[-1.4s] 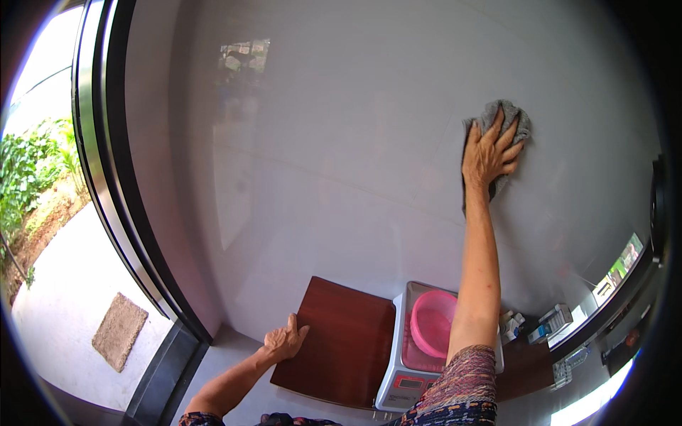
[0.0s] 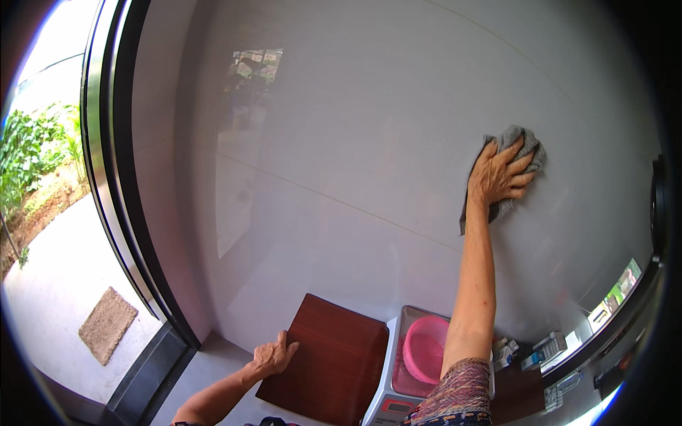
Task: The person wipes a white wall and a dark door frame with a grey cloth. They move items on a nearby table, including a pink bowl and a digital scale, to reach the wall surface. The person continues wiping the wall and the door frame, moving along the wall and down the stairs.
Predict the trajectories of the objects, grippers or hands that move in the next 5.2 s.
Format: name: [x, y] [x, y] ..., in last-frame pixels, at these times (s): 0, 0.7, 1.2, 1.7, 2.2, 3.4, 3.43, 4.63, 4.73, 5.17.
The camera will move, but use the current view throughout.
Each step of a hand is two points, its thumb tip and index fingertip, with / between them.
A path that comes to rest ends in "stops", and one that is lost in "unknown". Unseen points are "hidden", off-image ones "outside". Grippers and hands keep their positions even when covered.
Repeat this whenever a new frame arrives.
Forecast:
grey cloth: [507, 165] [297, 138] [377, 209] [481, 209] [335, 122] [416, 121] [421, 120] [256, 204] [275, 195] [401, 194]
left hand: [298, 345]/[282, 338] [301, 348]/[287, 340] [301, 343]/[287, 338] [301, 341]/[290, 325] [315, 350]/[301, 330] stops
right hand: [492, 142]/[519, 136] [275, 150]/[271, 124] [356, 227]/[341, 204] [459, 204]/[470, 180] [314, 121]/[314, 92] [384, 117]/[400, 91] [389, 112]/[407, 86] [248, 221]/[231, 208] [264, 214]/[247, 196] [384, 210]/[367, 185]

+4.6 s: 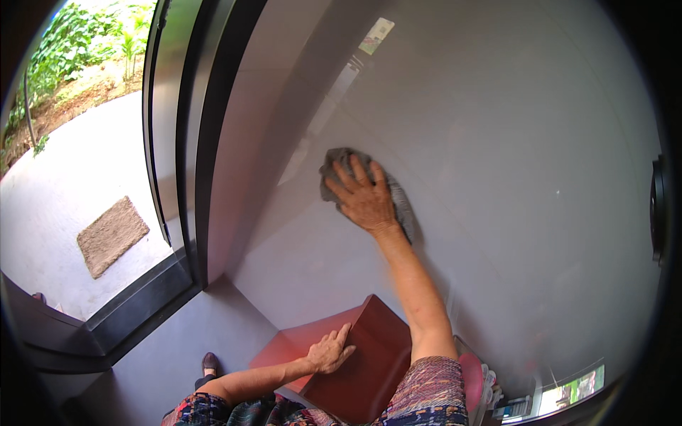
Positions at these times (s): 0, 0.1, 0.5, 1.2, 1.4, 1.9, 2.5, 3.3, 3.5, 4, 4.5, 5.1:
grey cloth: [360, 186] [390, 189] [510, 247] [382, 216] [342, 227] [372, 259] [460, 275] [410, 304] [420, 312] [400, 259] [343, 260] [322, 279]
right hand: [342, 200]/[331, 180] [367, 202]/[359, 177] [486, 251]/[490, 227] [361, 223]/[355, 199] [327, 232]/[317, 215] [358, 265]/[344, 251] [439, 284]/[434, 264] [405, 313]/[394, 309] [415, 322]/[411, 322] [397, 265]/[380, 260] [362, 244]/[351, 233] [334, 271]/[327, 244]

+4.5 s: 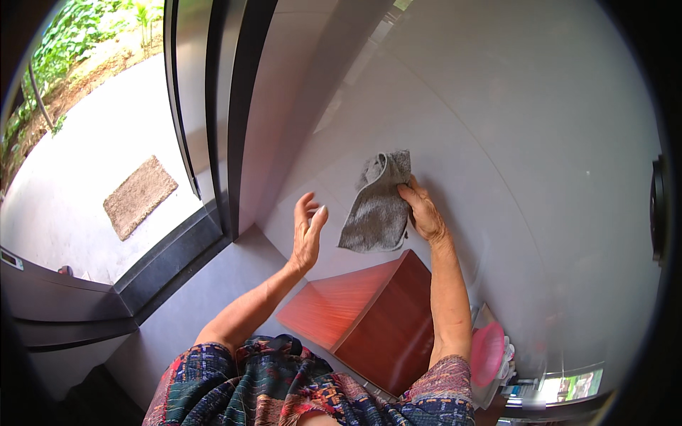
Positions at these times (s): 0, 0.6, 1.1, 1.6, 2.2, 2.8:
grey cloth: [378, 202] [358, 220] [383, 112] [361, 15] [330, 61] outside
left hand: [326, 212]/[315, 200] [363, 214]/[368, 214] [389, 149]/[381, 106] [395, 38]/[374, 7] [354, 84]/[335, 58] [387, 4]/outside
right hand: [399, 185]/[387, 174] [370, 212]/[363, 183] [526, 138]/[545, 123] [522, 141]/[541, 127] stops

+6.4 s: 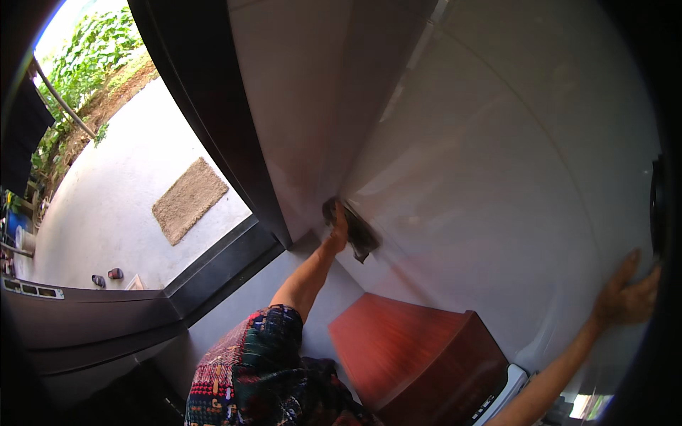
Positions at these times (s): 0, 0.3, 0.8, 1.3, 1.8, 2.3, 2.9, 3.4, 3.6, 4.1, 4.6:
grey cloth: [352, 227] [363, 214] [256, 86] [244, 172] [197, 66] [214, 140] [180, 65] [232, 140] [242, 162] [190, 61] [242, 183]
left hand: [338, 201]/[347, 205] [371, 195]/[364, 197] [288, 99]/[305, 36] [238, 157]/[225, 136] [217, 46]/[176, 23] [215, 127]/[203, 114] [175, 44]/[173, 42] [225, 126]/[225, 136] [238, 151]/[246, 155] [210, 46]/[189, 37] [235, 169]/[244, 177]

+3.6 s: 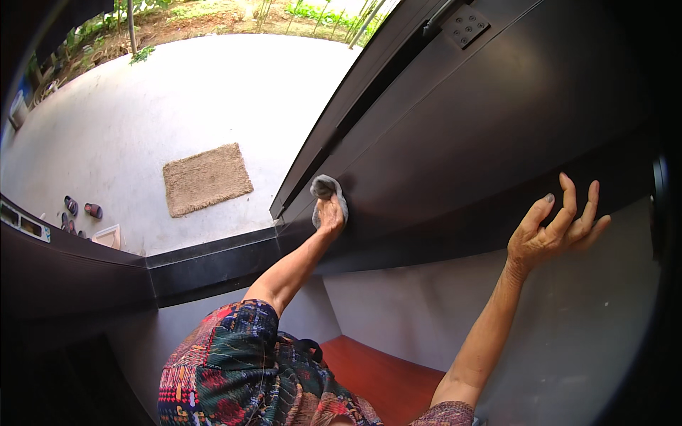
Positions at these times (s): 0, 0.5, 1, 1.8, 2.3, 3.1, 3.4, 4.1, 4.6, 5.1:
grey cloth: [328, 199] [414, 134] [320, 218] [403, 201] [338, 156] [398, 158] [432, 139] [371, 273] [461, 201] [370, 243]
left hand: [333, 190]/[333, 194] [451, 152]/[424, 109] [322, 204]/[320, 211] [416, 214]/[403, 186] [348, 151]/[331, 152] [412, 160]/[404, 147] [443, 159]/[447, 115] [379, 256]/[391, 266] [386, 228]/[401, 196] [373, 237]/[374, 218]
right hand: [558, 195]/[561, 177] [537, 119]/[537, 103] [557, 127]/[555, 114] [546, 120]/[543, 103] [564, 143]/[556, 122] [555, 151]/[545, 130] [529, 138]/[539, 116] [368, 284]/[384, 266] [431, 209]/[456, 206] [356, 241]/[364, 238]

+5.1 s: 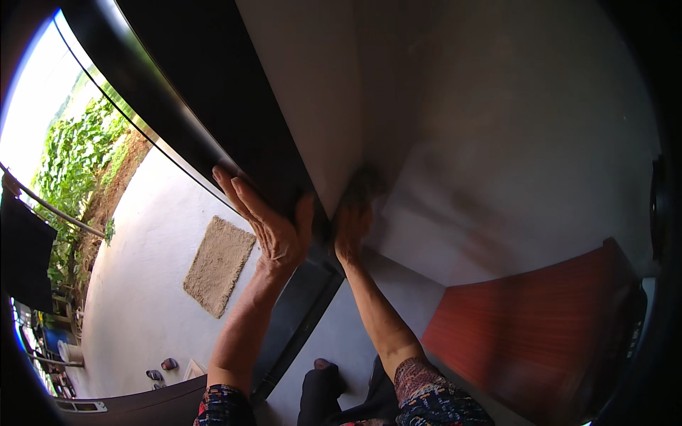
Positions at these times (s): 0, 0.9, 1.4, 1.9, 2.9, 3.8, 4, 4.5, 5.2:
grey cloth: [362, 192] [372, 211] [355, 242] [339, 185] [418, 156] [475, 168] [466, 172] [393, 221] [430, 174]
left hand: [306, 193]/[231, 181] [327, 222]/[293, 226] [324, 226]/[294, 226] [332, 265]/[292, 217] [320, 228]/[297, 228] [323, 223]/[305, 220] stops
right hand: [342, 205]/[352, 192] [354, 226]/[361, 218] [348, 246]/[357, 236] [327, 211]/[344, 184] [398, 160]/[393, 154] [467, 177]/[457, 165] [454, 181]/[448, 172] [392, 229]/[384, 224] [415, 186]/[418, 177]

